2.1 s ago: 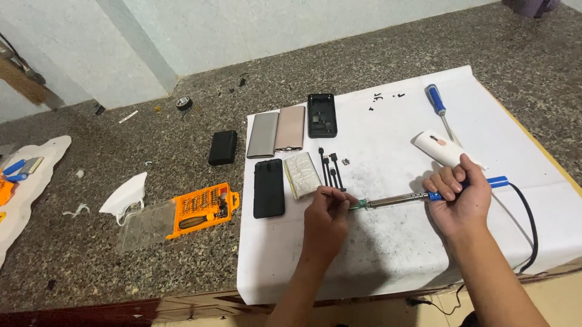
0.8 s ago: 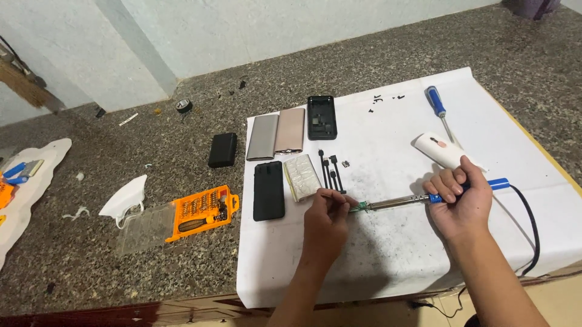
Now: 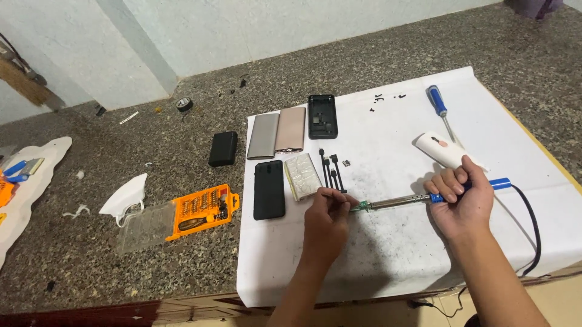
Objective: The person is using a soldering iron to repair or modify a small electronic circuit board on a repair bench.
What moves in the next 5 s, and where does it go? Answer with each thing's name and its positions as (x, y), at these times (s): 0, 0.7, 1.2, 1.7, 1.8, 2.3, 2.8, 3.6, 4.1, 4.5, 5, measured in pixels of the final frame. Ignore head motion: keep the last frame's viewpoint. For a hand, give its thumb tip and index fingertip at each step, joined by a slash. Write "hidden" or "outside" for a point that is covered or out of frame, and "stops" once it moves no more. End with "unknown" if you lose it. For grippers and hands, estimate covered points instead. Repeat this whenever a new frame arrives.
blue-handled soldering iron: (436, 197) (436, 198) (436, 197) (436, 197) (436, 197) (436, 197) (437, 197) (447, 193) (429, 188) (419, 187) (408, 186)
thin metal tweezers: (337, 200) (338, 200) (337, 200) (337, 200) (337, 200) (338, 200) (334, 197) (328, 197) stops
left hand: (346, 207)/(344, 204) (345, 207)/(345, 204) (346, 207)/(345, 204) (346, 207)/(345, 203) (346, 206)/(345, 203) (346, 205)/(345, 203) (343, 202)/(341, 199) (329, 201)/(327, 192) (330, 201)/(324, 190) (334, 203)/(328, 189) (333, 203)/(329, 190)
right hand: (460, 158)/(466, 183) (462, 158)/(466, 184) (461, 158)/(466, 184) (461, 158)/(466, 183) (461, 158)/(467, 183) (462, 158)/(466, 182) (465, 156)/(467, 180) (507, 162)/(479, 183) (483, 138)/(455, 171) (473, 134)/(446, 170) (453, 128)/(430, 169)

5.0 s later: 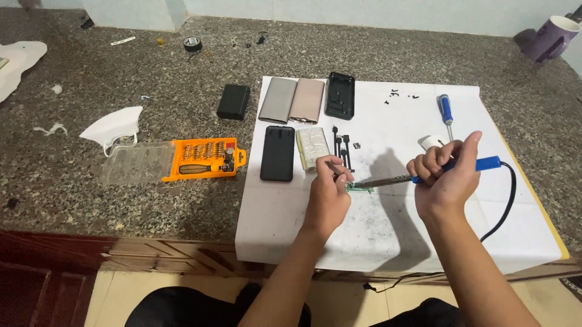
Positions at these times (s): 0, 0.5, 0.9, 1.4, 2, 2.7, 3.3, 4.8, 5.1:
blue-handled soldering iron: (422, 176) (419, 176) (419, 182) (420, 191) (419, 196) (419, 200) (419, 203) (418, 209) (418, 209)
left hand: (341, 179)/(340, 166) (344, 180)/(345, 172) (344, 185)/(343, 175) (347, 186)/(344, 180) stops
right hand: (480, 132)/(447, 165) (449, 128)/(432, 163) (443, 140)/(431, 174) (453, 150)/(435, 184) (446, 158)/(431, 194) (445, 165)/(430, 201) (443, 167)/(426, 203) (441, 176)/(423, 211) (441, 176)/(424, 213)

